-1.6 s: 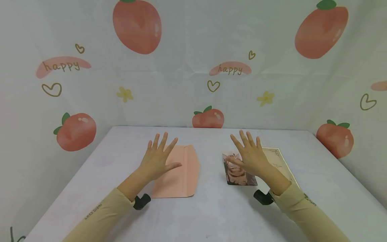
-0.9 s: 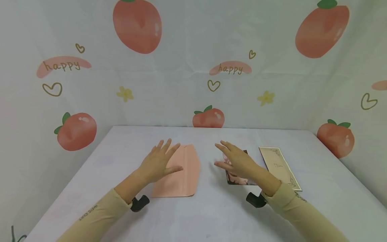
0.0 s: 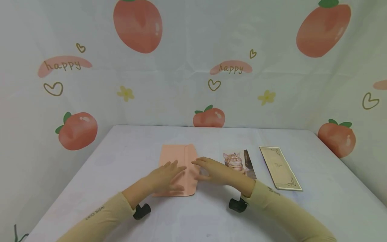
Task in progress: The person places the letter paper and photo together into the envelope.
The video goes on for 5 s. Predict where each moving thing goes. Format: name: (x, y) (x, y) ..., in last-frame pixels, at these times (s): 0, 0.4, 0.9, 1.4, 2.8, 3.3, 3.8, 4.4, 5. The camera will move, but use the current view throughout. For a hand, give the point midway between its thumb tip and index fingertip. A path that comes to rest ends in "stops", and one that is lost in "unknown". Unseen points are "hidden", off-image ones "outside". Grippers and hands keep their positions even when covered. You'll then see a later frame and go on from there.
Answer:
right hand: (191, 171) (188, 175) (188, 178) (189, 180) (193, 175) (208, 167) (224, 162) (243, 160) (250, 166)

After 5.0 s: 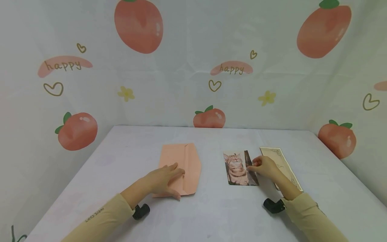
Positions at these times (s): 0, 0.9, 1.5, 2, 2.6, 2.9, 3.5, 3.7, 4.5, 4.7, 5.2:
cat photo: (241, 167) (240, 166) (239, 164) (239, 162) (235, 162) (233, 162) (228, 162) (227, 162) (220, 164) (218, 164) (213, 165)
right hand: (251, 167) (251, 167) (251, 161) (250, 158) (246, 158) (244, 158) (238, 157) (237, 158) (230, 158) (227, 158) (223, 159)

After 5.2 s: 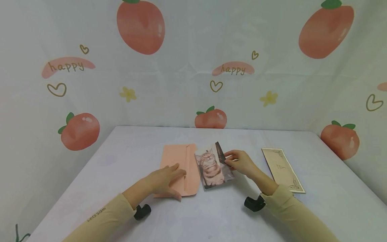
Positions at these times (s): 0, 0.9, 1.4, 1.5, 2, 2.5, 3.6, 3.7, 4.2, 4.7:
cat photo: (213, 166) (207, 167) (204, 167) (204, 166) (201, 166) (197, 166) (193, 169) stops
right hand: (224, 160) (216, 161) (213, 160) (213, 159) (209, 159) (205, 160) (198, 164) (197, 165) (195, 166) (193, 166)

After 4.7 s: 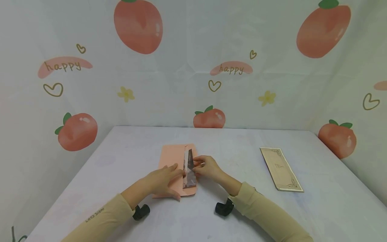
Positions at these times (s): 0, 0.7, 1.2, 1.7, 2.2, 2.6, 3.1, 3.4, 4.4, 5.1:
right hand: (192, 166) (188, 167) (186, 168) (184, 168) (183, 168) (183, 168) (184, 167) (186, 166) (219, 160) (257, 157)

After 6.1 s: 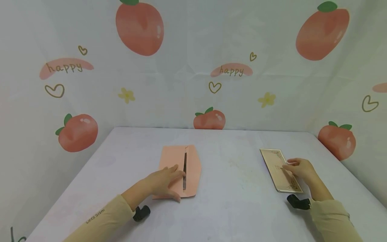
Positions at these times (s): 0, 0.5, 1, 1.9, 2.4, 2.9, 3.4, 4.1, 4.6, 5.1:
cream letter paper with ornate border: (280, 170) (280, 171) (280, 170) (278, 168) (274, 165) (268, 163) (263, 162) (255, 161) (250, 161) (245, 161)
right hand: (287, 165) (287, 168) (288, 170) (290, 165) (284, 161) (278, 160) (272, 158) (264, 157) (258, 156) (253, 157)

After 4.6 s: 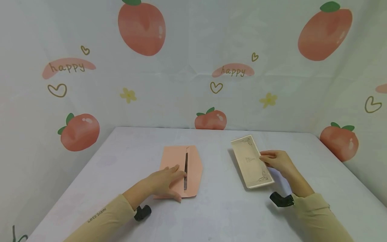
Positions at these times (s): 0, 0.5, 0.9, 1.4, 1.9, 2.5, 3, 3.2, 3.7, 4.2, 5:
cream letter paper with ornate border: (252, 161) (247, 162) (243, 162) (238, 163) (233, 164) (226, 165) (220, 166) (218, 166) (214, 167) (211, 168) (206, 167)
right hand: (260, 157) (255, 157) (251, 157) (245, 158) (240, 158) (233, 159) (227, 160) (224, 160) (220, 161) (217, 161) (213, 161)

